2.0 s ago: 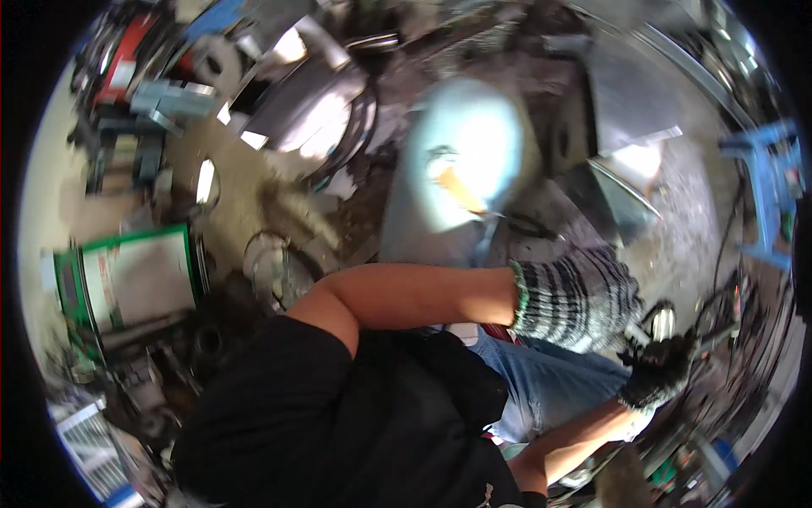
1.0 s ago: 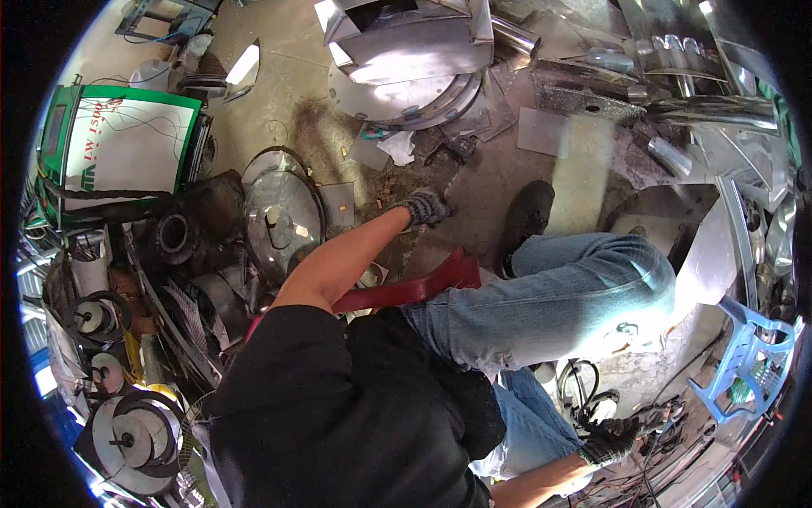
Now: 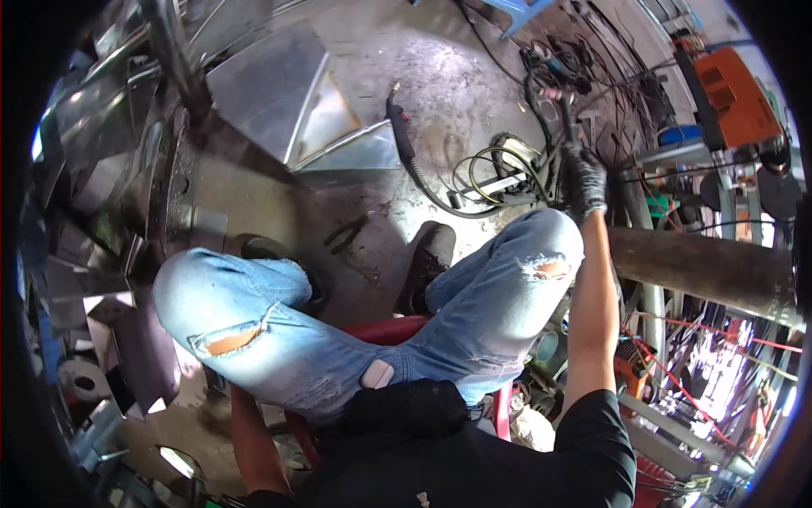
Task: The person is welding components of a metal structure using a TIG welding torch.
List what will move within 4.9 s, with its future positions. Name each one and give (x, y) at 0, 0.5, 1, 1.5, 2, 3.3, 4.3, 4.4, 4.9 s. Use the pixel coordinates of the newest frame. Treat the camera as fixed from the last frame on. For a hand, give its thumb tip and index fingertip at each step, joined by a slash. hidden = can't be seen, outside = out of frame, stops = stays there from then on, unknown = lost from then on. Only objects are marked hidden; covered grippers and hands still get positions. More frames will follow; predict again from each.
TIG torch with pink ceramic cup: (568, 124) (516, 129) (515, 139) (531, 133) stops
MIG welding gun with red trigger: (400, 130) (400, 130) (400, 130) (414, 134) (636, 183) (410, 142) (406, 145) stops
left hand: (245, 323)/(246, 323) (257, 344)/(256, 345) (271, 384)/(269, 386) (245, 342)/(244, 344) (205, 223)/(208, 204) (469, 165)/(455, 142) (468, 158)/(462, 144) stops
right hand: (562, 157)/(563, 152) (524, 141)/(521, 145) (502, 153)/(502, 142) (452, 191)/(453, 184) (633, 171)/(627, 163) (463, 167)/(457, 136) (473, 165)/(465, 132) (475, 166)/(467, 134) (475, 166)/(463, 141)

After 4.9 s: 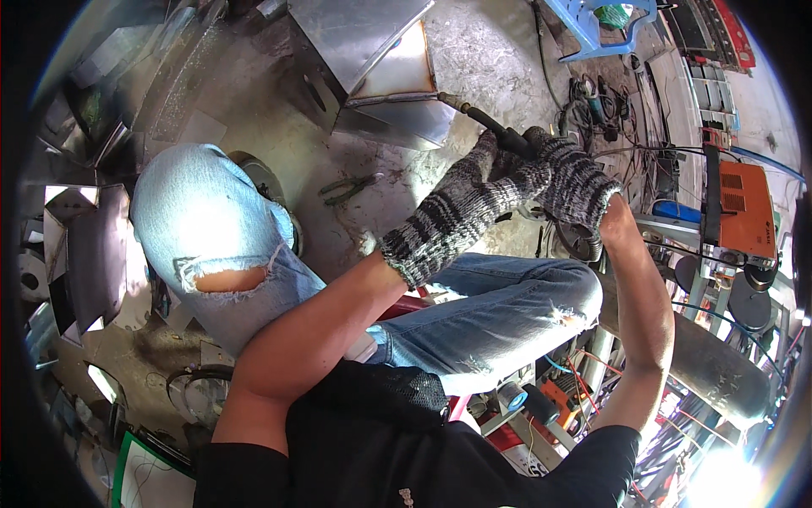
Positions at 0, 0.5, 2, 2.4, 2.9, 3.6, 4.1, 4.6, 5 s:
MIG welding gun with red trigger: (513, 141) (513, 141) (515, 144) (574, 111) (483, 172) (455, 166) stops
angular sheet-metal structure with pipe: (368, 61) (368, 61) (368, 61) (368, 61) (368, 61) (368, 61) (368, 61) (343, 36) (364, 38)
left hand: (534, 170)/(525, 152) (532, 169)/(526, 149) (532, 173)/(523, 159) (536, 192)/(546, 167) (508, 214)/(515, 197) (491, 214)/(498, 197) (416, 32)/(424, 7) outside outside
right hand: (524, 176)/(519, 148) (519, 172)/(524, 147) (519, 174)/(525, 155) (555, 118)/(552, 114) (478, 181)/(479, 180) (531, 167)/(524, 159) (505, 156)/(500, 149) (380, 170)/(387, 148) (439, 122)/(462, 109)

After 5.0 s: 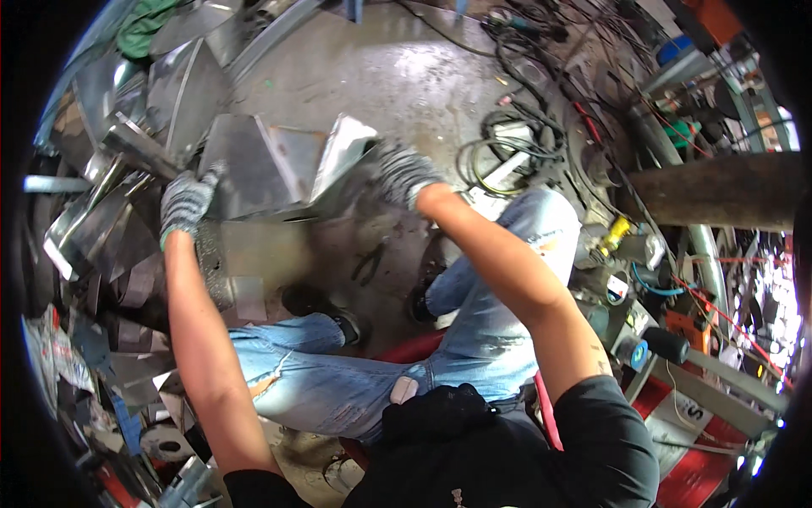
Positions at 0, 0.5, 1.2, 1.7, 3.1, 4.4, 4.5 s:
TIG torch with pink ceramic cup: (520, 109) (520, 109) (520, 109) (520, 109) (494, 103) (341, 125) (333, 149)
left hand: (223, 165)/(192, 172) (222, 189)/(212, 187) (199, 208)/(205, 200) (184, 219)/(202, 205) (206, 204)/(216, 207) (375, 244)/(352, 216) (382, 256)/(353, 209)
right hand: (367, 182)/(380, 154) (560, 77)/(550, 74) (507, 238)/(515, 228) (549, 190)/(553, 192) (502, 121)/(498, 122) (382, 187)/(366, 122) (377, 204)/(354, 145)

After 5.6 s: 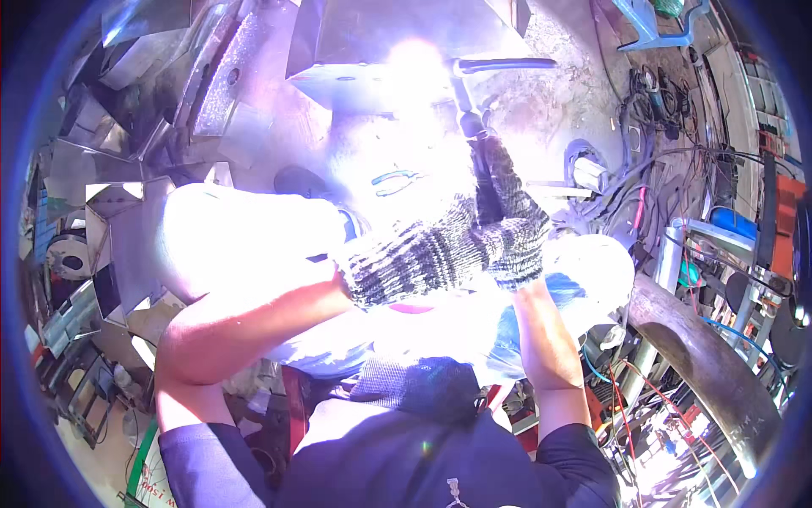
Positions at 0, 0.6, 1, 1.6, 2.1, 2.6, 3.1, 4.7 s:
left hand: (504, 235)/(465, 138) (499, 234)/(462, 146) (503, 229)/(476, 135) (507, 231)/(468, 140) (498, 239)/(467, 149) (515, 234)/(491, 162) (496, 206)/(475, 177) (493, 220)/(465, 157)

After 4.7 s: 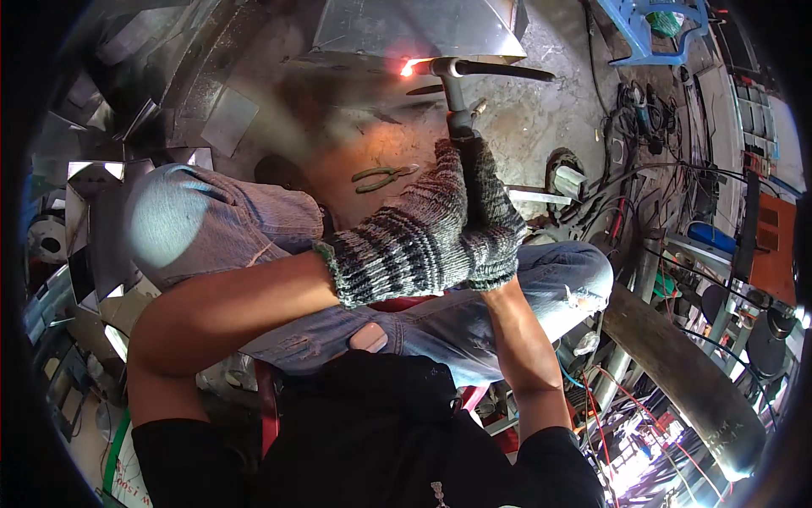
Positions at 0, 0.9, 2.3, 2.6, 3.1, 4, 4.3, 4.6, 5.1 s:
left hand: (477, 220)/(453, 156) (509, 238)/(475, 170) (485, 236)/(456, 146) (480, 237)/(462, 142) (490, 241)/(474, 140) (488, 237)/(470, 141) (491, 239)/(466, 143) (497, 241)/(468, 145) (485, 238)/(461, 148)
right hand: (431, 219)/(474, 145) (434, 236)/(474, 143) (433, 224)/(485, 143) (430, 225)/(485, 144) (434, 209)/(485, 144) (430, 217)/(486, 146) (435, 210)/(491, 143) (439, 206)/(484, 144) (442, 225)/(487, 145)

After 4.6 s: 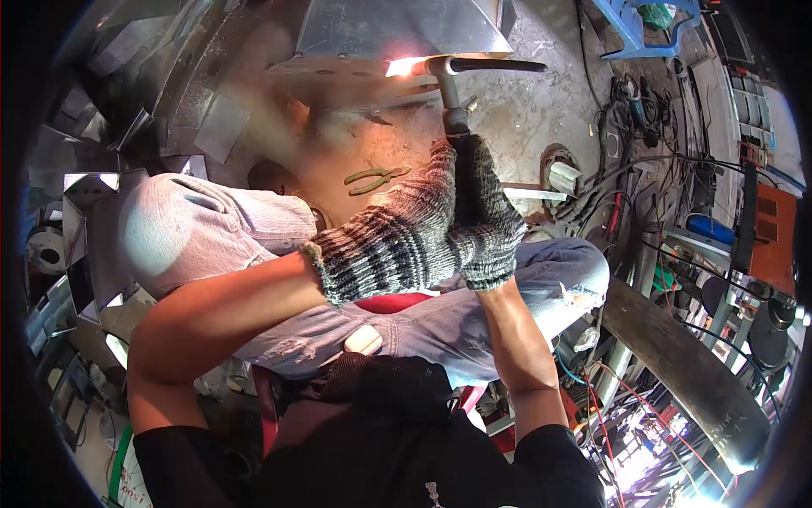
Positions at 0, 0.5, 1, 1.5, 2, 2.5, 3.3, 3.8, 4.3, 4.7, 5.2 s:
left hand: (486, 241)/(456, 144) (474, 238)/(449, 147) (474, 241)/(452, 148) (476, 239)/(456, 147) (473, 238)/(450, 161) (478, 237)/(451, 150) (464, 236)/(451, 145) (478, 241)/(455, 140) (472, 233)/(459, 149) (475, 240)/(465, 149) (474, 237)/(458, 144)
right hand: (428, 207)/(471, 143) (430, 227)/(476, 144) (445, 195)/(475, 141) (435, 207)/(478, 147) (431, 211)/(478, 142) (422, 220)/(479, 143) (428, 222)/(483, 147) (425, 225)/(485, 145) (435, 213)/(481, 143) (435, 203)/(488, 140) (433, 212)/(487, 145)

